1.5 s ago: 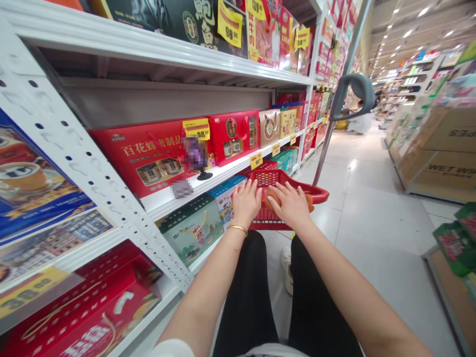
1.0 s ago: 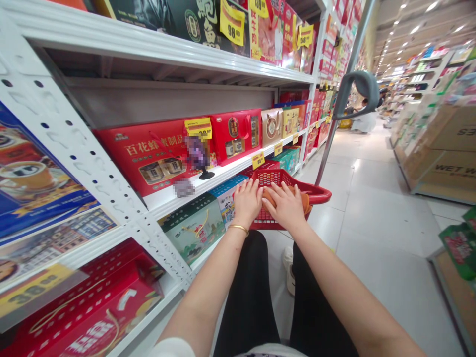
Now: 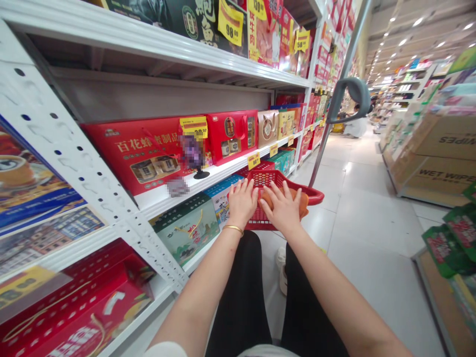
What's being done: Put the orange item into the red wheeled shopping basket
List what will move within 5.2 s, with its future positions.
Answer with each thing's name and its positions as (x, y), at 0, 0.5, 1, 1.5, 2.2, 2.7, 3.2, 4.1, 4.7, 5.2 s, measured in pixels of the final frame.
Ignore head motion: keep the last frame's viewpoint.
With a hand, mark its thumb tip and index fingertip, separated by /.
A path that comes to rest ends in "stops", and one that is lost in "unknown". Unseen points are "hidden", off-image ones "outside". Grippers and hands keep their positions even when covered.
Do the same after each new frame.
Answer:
orange cloth: (286, 200) (290, 201) (298, 201) (301, 201) (290, 199) (290, 199) (290, 197) (291, 197) (291, 200) (284, 198)
right hand: (264, 199)/(265, 186) (268, 195)/(269, 185) (277, 192)/(277, 184) (285, 192)/(285, 184) (272, 193)/(275, 183) (270, 198)/(272, 185) (275, 199)/(275, 184) (275, 197)/(277, 187) (279, 182)/(279, 176) (260, 202)/(267, 181)

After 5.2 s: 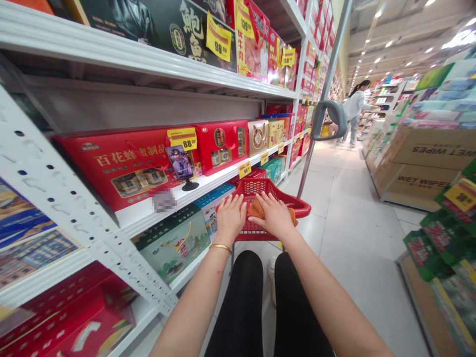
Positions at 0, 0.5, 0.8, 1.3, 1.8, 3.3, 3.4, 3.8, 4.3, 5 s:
orange cloth: (272, 211) (282, 213) (282, 213) (277, 213) (278, 218) (269, 210) (283, 216) (270, 210) (275, 211) (270, 211)
right hand: (249, 217)/(256, 195) (255, 208)/(253, 197) (258, 205)/(256, 197) (254, 208)/(251, 200) (261, 207)/(261, 198) (250, 211)/(251, 200) (266, 205)/(268, 197) (251, 212)/(248, 201) (255, 211)/(254, 200) (250, 213)/(250, 201)

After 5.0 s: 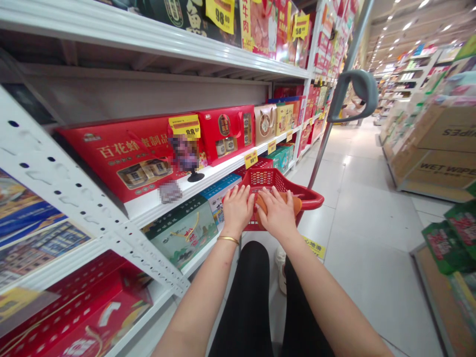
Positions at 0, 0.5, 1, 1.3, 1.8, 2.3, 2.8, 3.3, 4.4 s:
orange cloth: (280, 203) (279, 205) (281, 206) (298, 208) (286, 209) (284, 205) (280, 205) (287, 209) (284, 209)
left hand: (253, 195)/(250, 187) (252, 195)/(250, 186) (252, 195)/(250, 185) (252, 195)/(251, 185) (253, 196)/(251, 184) (252, 196)/(249, 185) (252, 196)/(250, 185) (252, 196)/(251, 185) (260, 188)/(256, 173)
right hand: (258, 206)/(258, 193) (256, 208)/(256, 194) (258, 207)/(258, 192) (280, 199)/(282, 189) (268, 203)/(267, 191) (261, 204)/(260, 191) (255, 209)/(254, 194) (272, 199)/(269, 188) (268, 202)/(268, 188)

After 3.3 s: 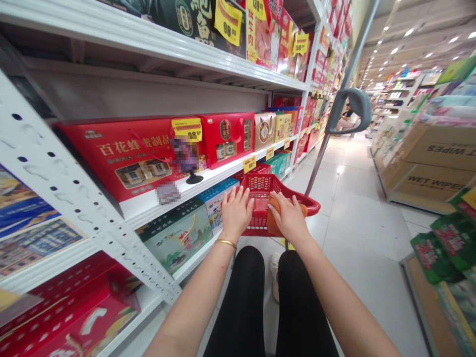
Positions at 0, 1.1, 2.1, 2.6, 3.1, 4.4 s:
orange cloth: (285, 214) (282, 214) (272, 211) (283, 211) (283, 213) (279, 217)
left hand: (252, 200)/(250, 189) (259, 193)/(256, 177) (256, 196)/(253, 182) stops
right hand: (271, 204)/(269, 193) (266, 206)/(267, 192) (256, 209)/(256, 199) (274, 207)/(271, 196) (274, 205)/(272, 197) (267, 209)/(264, 199)

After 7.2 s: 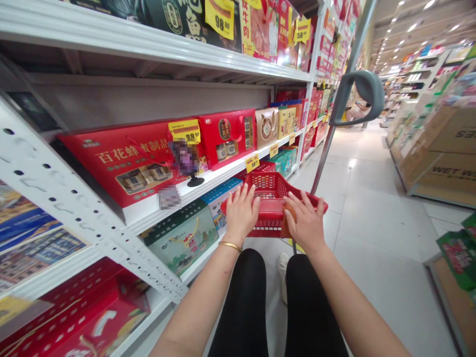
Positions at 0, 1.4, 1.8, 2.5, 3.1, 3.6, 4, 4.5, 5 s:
orange cloth: (299, 219) (305, 219) (306, 216) (295, 221) (271, 213) (280, 221) (285, 227) (293, 223) (293, 219)
left hand: (258, 199)/(255, 186) (258, 199)/(254, 187) (258, 199)/(254, 187) (236, 193)/(233, 180) (241, 194)/(235, 183) (241, 194)/(236, 183) (247, 205)/(248, 191) (246, 209)/(241, 192) (246, 209)/(242, 194)
right hand: (288, 212)/(283, 200) (288, 209)/(285, 200) (301, 203)/(300, 193) (269, 205)/(267, 195) (255, 191)/(259, 194) (266, 218)/(265, 202) (254, 212)/(253, 200) (275, 208)/(276, 195) (288, 207)/(289, 195)

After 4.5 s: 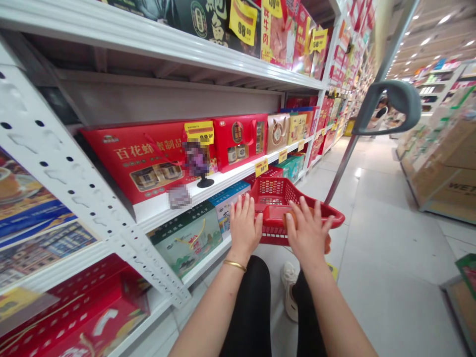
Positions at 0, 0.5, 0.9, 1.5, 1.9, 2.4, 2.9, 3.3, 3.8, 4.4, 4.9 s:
orange cloth: (310, 233) (310, 229) (293, 229) (295, 227) (296, 226) (305, 228) (304, 225) (303, 226) (301, 227) (300, 231) (300, 231)
left hand: (259, 214)/(255, 197) (259, 214)/(255, 198) (257, 217)/(256, 200) (257, 215)/(256, 200) (257, 215)/(256, 200) (257, 216)/(255, 200) (257, 218)/(255, 200) (257, 219)/(257, 202) (257, 219)/(257, 205) (265, 208)/(265, 194) (261, 207)/(262, 195)
right hand: (291, 216)/(291, 202) (304, 216)/(305, 203) (272, 221)/(269, 206) (266, 214)/(266, 203) (268, 213)/(270, 202) (280, 212)/(283, 201) (289, 209)/(289, 200) (285, 212)/(287, 200) (278, 214)/(279, 201) (286, 217)/(286, 203) (272, 216)/(271, 204)

